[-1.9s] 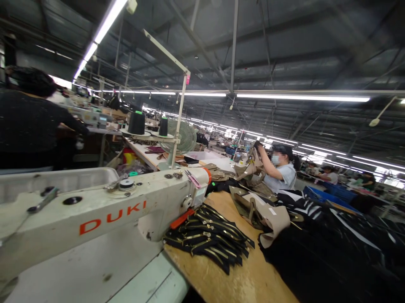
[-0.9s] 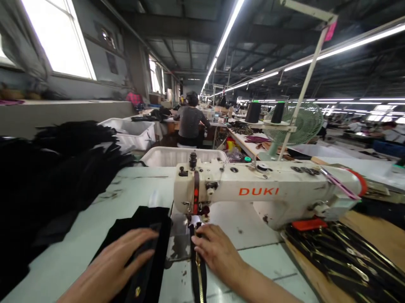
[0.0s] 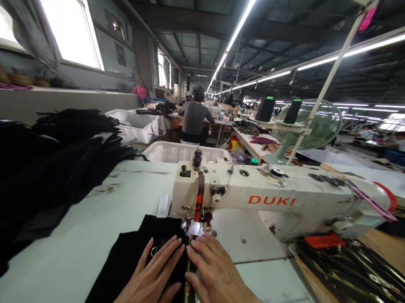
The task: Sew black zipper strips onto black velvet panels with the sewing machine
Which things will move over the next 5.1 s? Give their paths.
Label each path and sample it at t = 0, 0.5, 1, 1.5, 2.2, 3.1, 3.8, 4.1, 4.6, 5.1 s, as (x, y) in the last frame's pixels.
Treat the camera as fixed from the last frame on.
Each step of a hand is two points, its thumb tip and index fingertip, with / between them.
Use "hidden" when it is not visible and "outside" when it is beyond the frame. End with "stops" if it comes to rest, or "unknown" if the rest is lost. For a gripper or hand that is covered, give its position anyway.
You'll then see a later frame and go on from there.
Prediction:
black velvet panel with leather tab and gold ring: (142, 257) (142, 257) (141, 255) (143, 250) (142, 254) (138, 283) outside (134, 302) outside (135, 300)
black zipper strip with gold teeth: (189, 274) (188, 273) (189, 270) (189, 267) (190, 268) (187, 291) outside outside outside outside
left hand: (175, 280)/(186, 249) (179, 275)/(189, 244) (174, 273)/(188, 245) (177, 260)/(190, 236) (177, 260)/(190, 234) outside/(155, 289) outside outside outside outside
right hand: (185, 277)/(186, 249) (185, 272)/(187, 247) (182, 269)/(185, 248) (187, 255)/(187, 237) (191, 254)/(188, 236) outside outside outside outside outside

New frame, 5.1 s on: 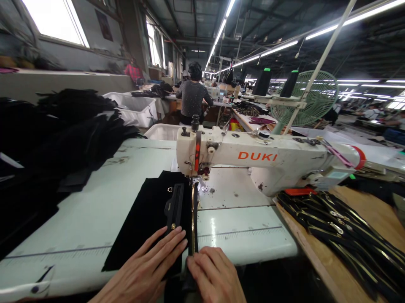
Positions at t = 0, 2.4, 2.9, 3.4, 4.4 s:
black velvet panel with leather tab and gold ring: (154, 221) hidden (157, 198) stops
black zipper strip with gold teeth: (194, 226) (193, 204) (193, 209) (193, 209) (193, 213)
right hand: (194, 268)/(185, 263) (199, 205)/(197, 193) (202, 205)/(197, 196) (199, 198)/(197, 197) (201, 193)/(199, 193)

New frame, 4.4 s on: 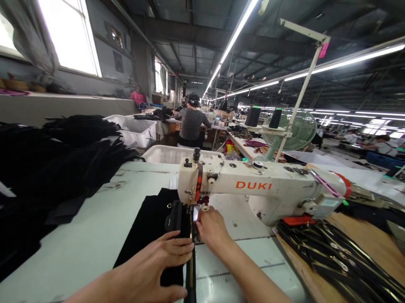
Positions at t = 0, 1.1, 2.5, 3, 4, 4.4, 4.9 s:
black velvet panel with leather tab and gold ring: (155, 231) (152, 227) (159, 200) (157, 201) (202, 218) (218, 225) (232, 247)
black zipper strip with gold teeth: (191, 248) (191, 242) (189, 220) (190, 220) (187, 230) (186, 234) (197, 239)
plain black velvet panel: hidden hidden hidden hidden (67, 190) (104, 211) (132, 250)
left hand: (184, 300)/(201, 259) (183, 274)/(199, 255) (179, 250)/(190, 218) (180, 237)/(188, 219) (81, 169)/(76, 168) (117, 212)/(111, 223) (154, 242)/(161, 238)
right hand: (200, 223)/(198, 223) (199, 233)/(188, 227) (199, 227)/(189, 217) (203, 224)/(190, 217) unknown

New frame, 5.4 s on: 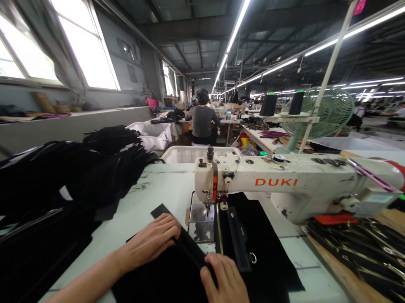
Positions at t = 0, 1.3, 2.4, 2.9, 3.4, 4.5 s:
black velvet panel with leather tab and gold ring: (256, 244) (256, 244) (256, 244) (256, 244) (256, 234) (249, 232)
plain black velvet panel: (165, 265) (154, 281) (155, 276) (172, 258) (171, 247) (179, 235)
left hand: (178, 238)/(177, 245) (164, 247)/(164, 237) (152, 232)/(146, 239) (200, 225)/(196, 221) (200, 245)/(202, 230) (204, 255)/(213, 229)
right hand: (213, 270)/(202, 273) (199, 278)/(203, 261) unknown

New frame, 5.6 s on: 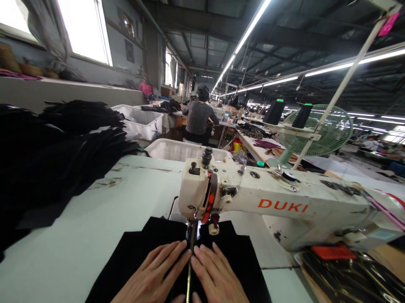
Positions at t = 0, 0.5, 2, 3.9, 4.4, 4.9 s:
black velvet panel with leather tab and gold ring: (234, 261) (235, 256) (230, 291) hidden (231, 279) (236, 295)
black zipper strip with gold teeth: (190, 268) (191, 262) (191, 288) (198, 286) stops
plain black velvet panel: (142, 259) (144, 254) outside (143, 277) (143, 280) (143, 283)
left hand: (175, 286)/(191, 256) (177, 277)/(191, 246) (184, 259)/(189, 240) (180, 280)/(186, 244) unknown
right hand: (204, 284)/(190, 259) (208, 275)/(190, 248) (209, 239)/(202, 241) unknown

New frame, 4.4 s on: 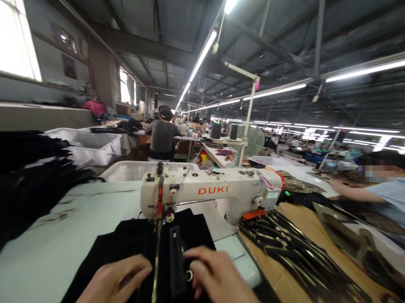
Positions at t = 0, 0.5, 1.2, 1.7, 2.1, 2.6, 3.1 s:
black velvet panel with leather tab and gold ring: (189, 252) (192, 262) stops
plain black velvet panel: (113, 275) (112, 289) (118, 278) (122, 265) (125, 259) (124, 262) (123, 266)
right hand: (194, 261)/(185, 256) (272, 177)/(279, 177) (264, 176)/(269, 174) (182, 220)/(179, 232) (155, 221)/(157, 235) (166, 223)/(168, 230) (173, 219)/(172, 223)

